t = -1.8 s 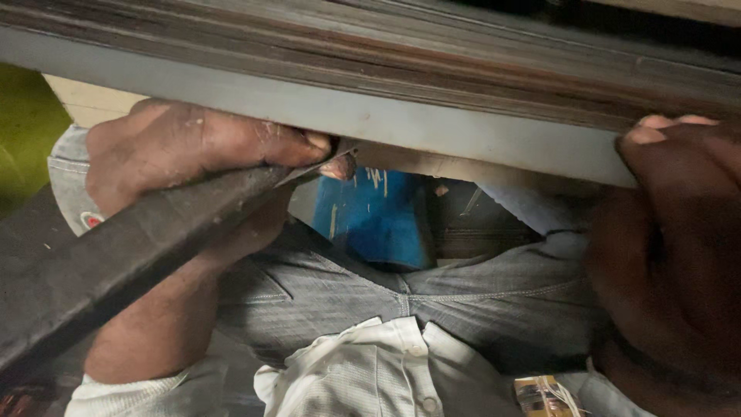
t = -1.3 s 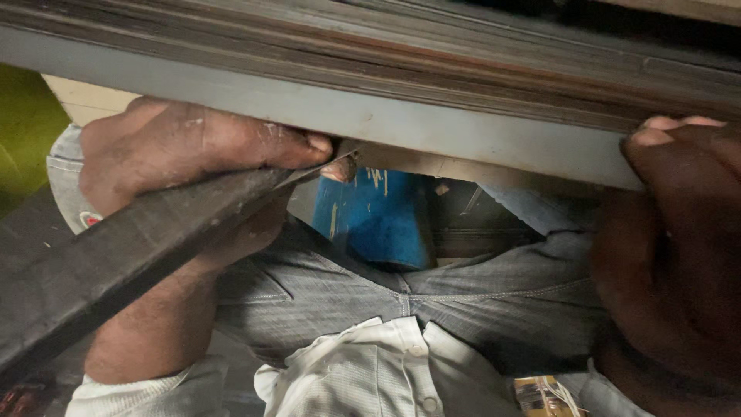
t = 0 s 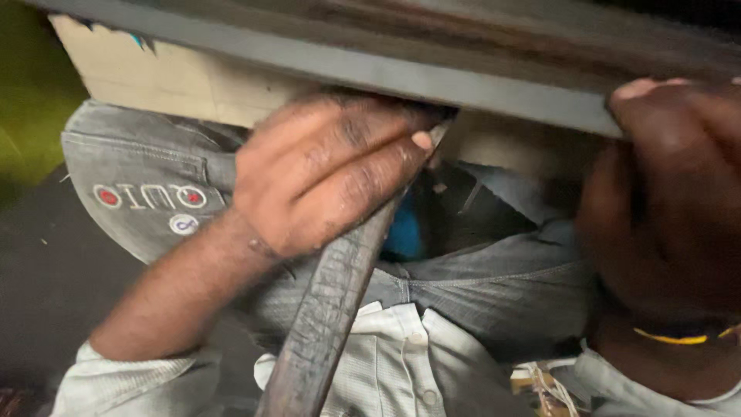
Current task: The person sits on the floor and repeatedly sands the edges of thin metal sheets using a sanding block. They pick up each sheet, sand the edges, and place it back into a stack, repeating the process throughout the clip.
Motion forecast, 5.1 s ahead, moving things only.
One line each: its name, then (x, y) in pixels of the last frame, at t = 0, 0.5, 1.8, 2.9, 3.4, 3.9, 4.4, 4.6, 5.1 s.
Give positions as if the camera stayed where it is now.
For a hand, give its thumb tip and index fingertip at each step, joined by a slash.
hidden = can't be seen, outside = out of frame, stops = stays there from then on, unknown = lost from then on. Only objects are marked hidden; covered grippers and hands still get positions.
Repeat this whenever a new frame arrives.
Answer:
black-handled blade tool: (345, 272) (290, 288) (338, 147) stops
left hand: (421, 160)/(427, 136) (366, 178)/(375, 147) (121, 128)/(83, 109) (85, 53)/(55, 28) outside (128, 58)/(74, 13) (166, 55)/(111, 30) outside outside
right hand: (639, 155)/(639, 115) (640, 166)/(644, 138) (603, 203)/(617, 208) (597, 192)/(595, 208) (598, 172)/(608, 163) (626, 172)/(636, 178) (632, 175)/(643, 164) (610, 196)/(684, 171) (649, 198)/(685, 179)

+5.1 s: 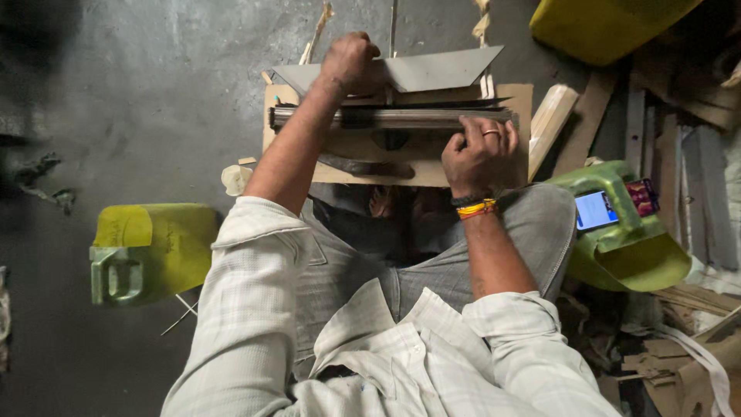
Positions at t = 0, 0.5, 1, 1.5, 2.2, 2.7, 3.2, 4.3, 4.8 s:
notched grey metal sheet: (391, 72) (395, 73) (398, 76) (397, 74) (398, 77) (397, 84) (403, 70) (431, 162) (430, 160)
left hand: (382, 73)/(377, 58) (389, 82)/(379, 65) (394, 80)/(381, 68) (394, 75)/(384, 58) (389, 71)/(385, 61) (395, 94)/(392, 75) (394, 75)/(401, 61) (432, 167)/(455, 152) (437, 171)/(452, 146)
right hand: (465, 131)/(463, 117) (469, 130)/(465, 115) (469, 131)/(465, 115) (468, 133)/(465, 119) (469, 136)/(464, 121) (468, 136)/(464, 121) (484, 145)/(497, 123) (490, 147)/(503, 141) (490, 146)/(503, 143)

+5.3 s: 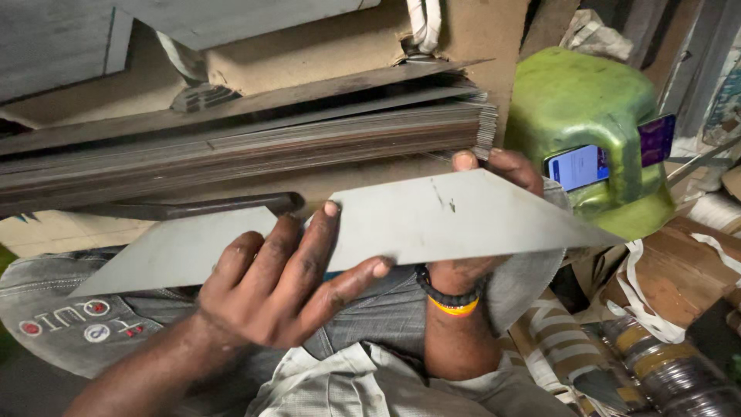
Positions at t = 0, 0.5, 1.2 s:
notched grey metal sheet: (345, 234) (343, 223) (303, 181)
left hand: (351, 266)/(384, 251) (345, 255)/(382, 233) (315, 212)/(368, 171)
right hand: (456, 162)/(481, 165) (462, 187)/(476, 168) (570, 164)/(579, 134)

